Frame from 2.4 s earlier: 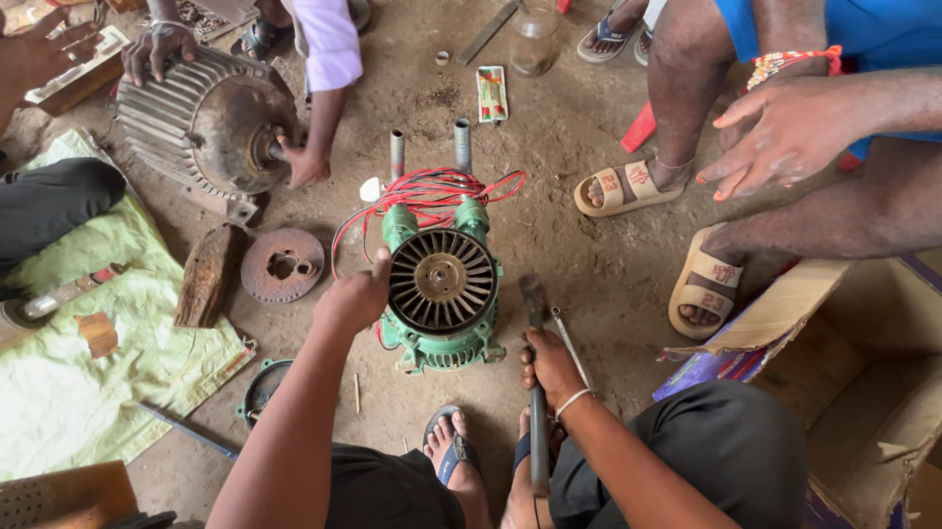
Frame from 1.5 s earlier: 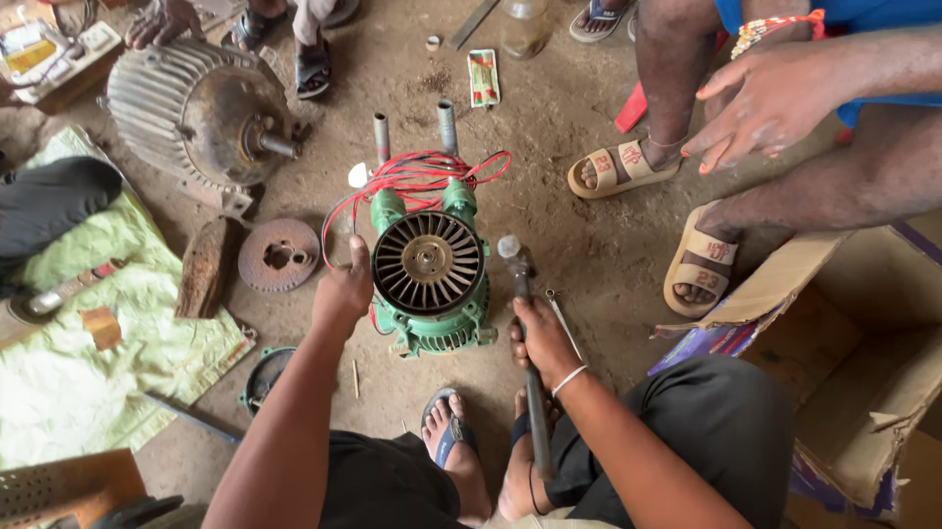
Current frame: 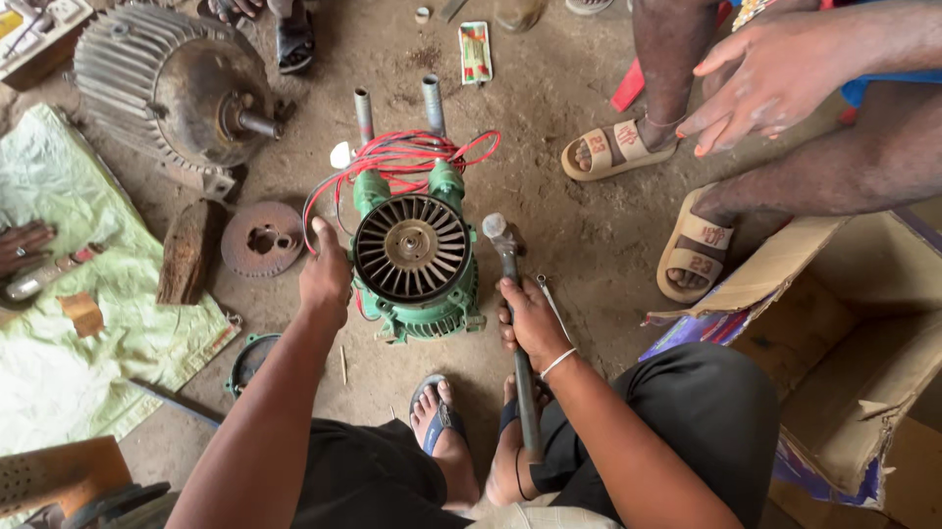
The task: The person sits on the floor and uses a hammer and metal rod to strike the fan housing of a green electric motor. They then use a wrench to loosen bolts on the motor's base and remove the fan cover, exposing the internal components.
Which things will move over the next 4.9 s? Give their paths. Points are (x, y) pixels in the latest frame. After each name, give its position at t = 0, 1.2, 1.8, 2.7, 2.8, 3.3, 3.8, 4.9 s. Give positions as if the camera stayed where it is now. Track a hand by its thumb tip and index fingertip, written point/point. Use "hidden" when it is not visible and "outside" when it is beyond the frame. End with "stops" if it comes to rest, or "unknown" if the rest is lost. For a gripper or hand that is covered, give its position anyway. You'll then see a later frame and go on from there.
metal-handled hammer: (515, 316) (512, 328) (516, 344) (514, 321) (520, 333) (525, 339) (514, 337) (523, 339)
left hand: (317, 222)/(351, 273) (322, 222)/(346, 268) (323, 219)/(342, 268) (321, 224)/(332, 271) (322, 224)/(332, 269) (321, 218)/(332, 266) (315, 218)/(325, 266) (321, 224)/(336, 268)

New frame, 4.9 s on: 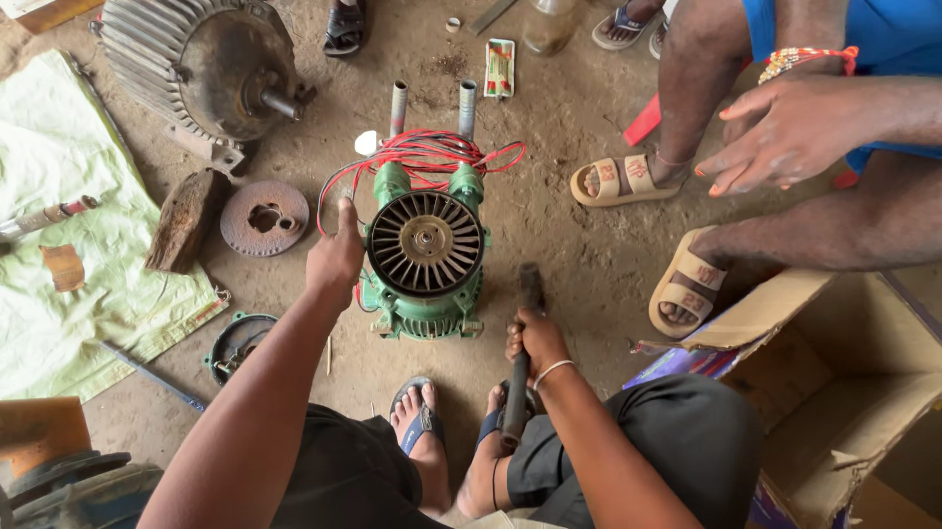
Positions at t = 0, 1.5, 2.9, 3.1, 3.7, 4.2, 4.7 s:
green electric pump motor: (425, 256) (422, 256) (429, 255) (428, 254) (428, 257) (421, 242) (419, 237)
metal-handled hammer: (524, 345) (517, 337) (515, 344) (524, 338) (555, 327) (565, 302) (565, 302)
left hand: (347, 204)/(349, 250) (346, 203)/(350, 250) (351, 197)/(352, 241) (350, 198)/(352, 242) (356, 206)/(357, 246) (369, 209)/(360, 233) (371, 205)/(362, 209)
right hand: (516, 306)/(514, 315) (511, 307)/(510, 314) (514, 297)/(513, 309) (518, 297)/(518, 310) (552, 305)/(553, 309) (553, 178)/(554, 187) (443, 80)/(449, 91)

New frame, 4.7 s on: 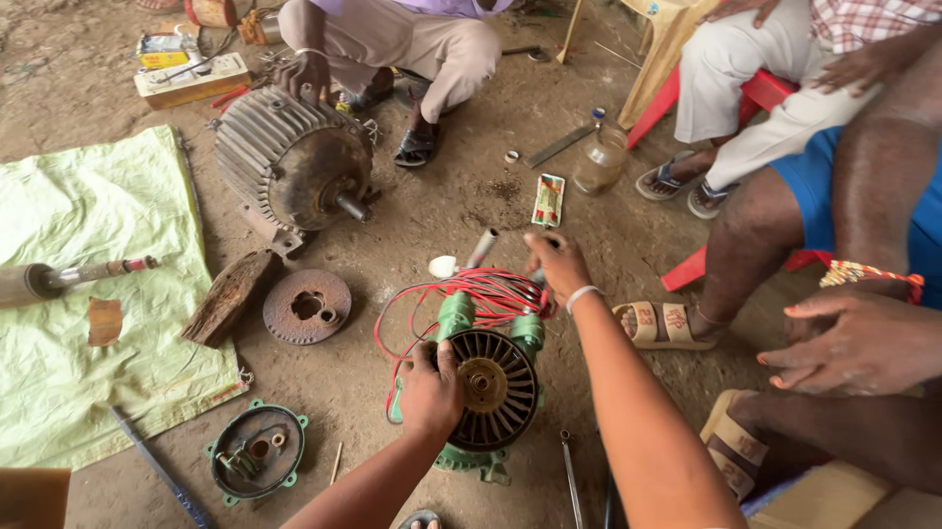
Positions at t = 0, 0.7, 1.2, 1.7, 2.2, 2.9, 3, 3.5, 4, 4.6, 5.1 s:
green electric pump motor: (478, 385) (530, 440) (517, 466) (503, 456) (511, 438) (418, 391) (415, 400) (377, 399) (392, 404) (435, 388) (417, 387)
left hand: (444, 348)/(429, 345) (536, 365)/(527, 355) (527, 392)/(507, 357) (445, 353)/(427, 341) (483, 353)/(519, 361) (322, 247)/(341, 260) (301, 254)/(324, 268) (218, 321)/(227, 329) (195, 362)/(209, 366) (255, 483)/(278, 477) (313, 490)/(284, 470)
right hand: (529, 242)/(531, 252) (690, 427)/(682, 447) (636, 454)/(630, 493) (654, 445)/(626, 495) (537, 378)/(495, 379) (362, 275)/(344, 271) (327, 308)/(327, 278) (461, 416)/(478, 416) (479, 362)/(486, 369) (520, 352)/(519, 375) (560, 364)/(562, 351)

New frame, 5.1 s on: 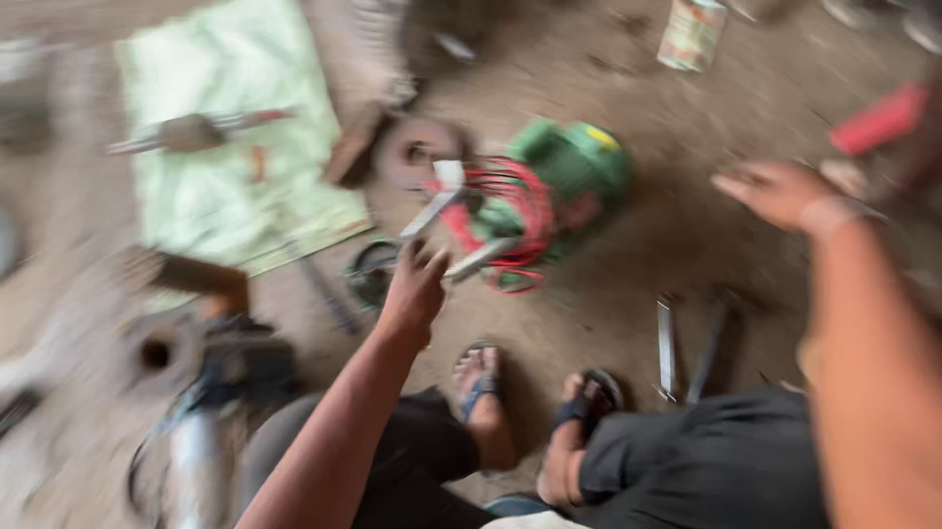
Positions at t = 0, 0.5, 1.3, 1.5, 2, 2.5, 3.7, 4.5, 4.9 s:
metal-handled hammer: (712, 341) (712, 341) (712, 341) (712, 341) (728, 393) (718, 354) (869, 401) (662, 327) (648, 340)
short metal rod chisel: hidden hidden hidden hidden hidden hidden hidden (582, 296) (563, 302)
left hand: (447, 240)/(428, 225) (348, 263)/(343, 280) (362, 275)/(354, 289) (373, 262)/(365, 270) (283, 93)/(290, 90) (272, 85)/(252, 77) (374, 28)/(373, 0) (611, 294)/(598, 293) (587, 306)/(580, 307)
right hand: (721, 188)/(730, 179) (739, 242)/(747, 233) (739, 211)/(743, 226) (711, 279)/(714, 282) (679, 335)/(681, 342) (712, 327)/(717, 338) (846, 383)/(831, 385) (658, 290)/(656, 310) (646, 306)/(644, 324)

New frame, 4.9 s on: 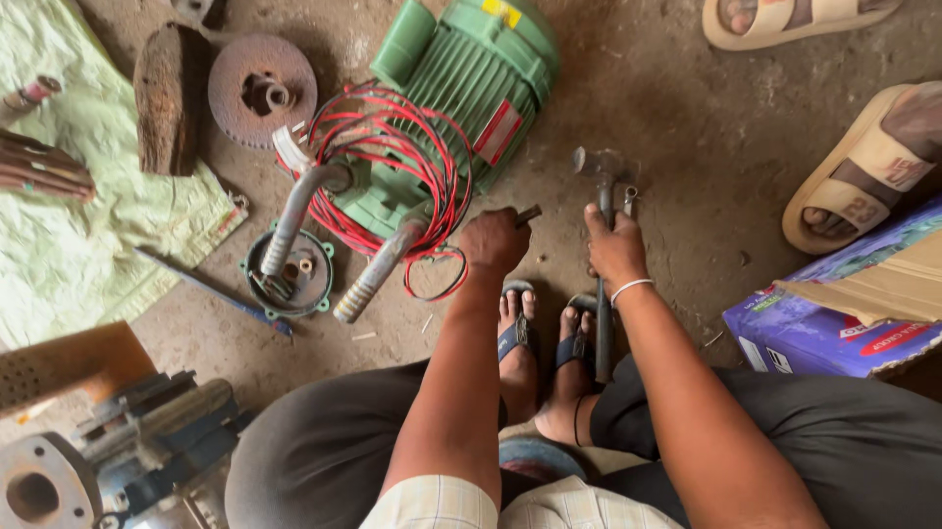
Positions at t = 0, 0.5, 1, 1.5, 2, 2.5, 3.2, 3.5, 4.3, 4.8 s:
metal-handled hammer: (605, 247) (625, 257) (598, 273) (622, 256) (694, 225) (628, 268) (613, 269) (688, 230) (695, 239) (607, 270)
short metal rod chisel: (493, 231) (497, 228) (493, 236) (486, 233) (486, 234) (487, 232) (481, 237) (475, 232) (468, 233) (468, 240)
left hand: (522, 224)/(514, 226) (527, 222)/(518, 222) (518, 227)/(512, 228) (512, 223)/(506, 226) (512, 225)/(505, 225) (509, 224)/(505, 225) (501, 228)/(501, 230) (493, 227)/(492, 230) (487, 227)/(485, 230) (491, 236)/(492, 239)
right hand: (589, 204)/(594, 226) (608, 220)/(616, 232) (578, 248)/(588, 247) (613, 229)/(630, 227) (679, 207)/(694, 216) (615, 249)/(626, 247) (600, 248)/(610, 250) (669, 216)/(679, 215) (687, 217)/(694, 221) (594, 249)/(606, 244)

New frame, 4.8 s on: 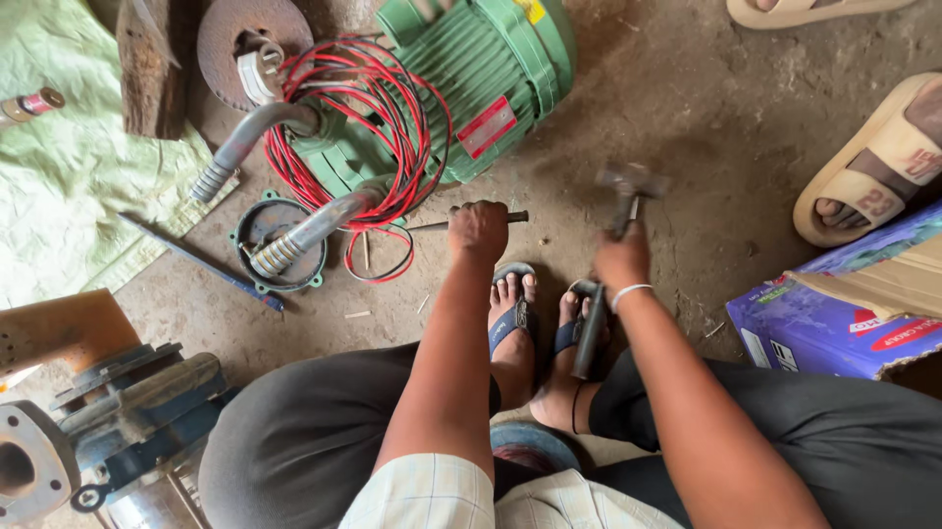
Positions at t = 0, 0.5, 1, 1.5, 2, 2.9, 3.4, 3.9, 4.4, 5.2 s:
metal-handled hammer: (612, 257) (561, 283) (661, 249) (560, 279) (576, 260) (525, 277) (622, 260) (543, 288) (584, 272) (576, 276)
short metal rod chisel: (471, 222) (459, 215) (455, 213) (455, 217) (461, 211) (442, 217) (450, 208) (453, 222) (441, 215) (439, 218)
left hand: (495, 219)/(495, 222) (479, 213)/(479, 218) (478, 207)/(473, 211) (476, 212)/(473, 218) (482, 213)/(483, 215) (465, 213)/(466, 219) (469, 210)/(467, 216) (472, 223)/(469, 227) (460, 219)/(457, 224) (459, 223)/(455, 225)
right hand: (599, 235)/(611, 231) (555, 261)/(560, 249) (654, 220)/(659, 221) (539, 253)/(542, 263) (567, 235)/(566, 245) (510, 254)/(515, 252) (621, 232)/(624, 234) (529, 265)/(538, 266) (579, 244)/(582, 248) (560, 253)/(559, 260)

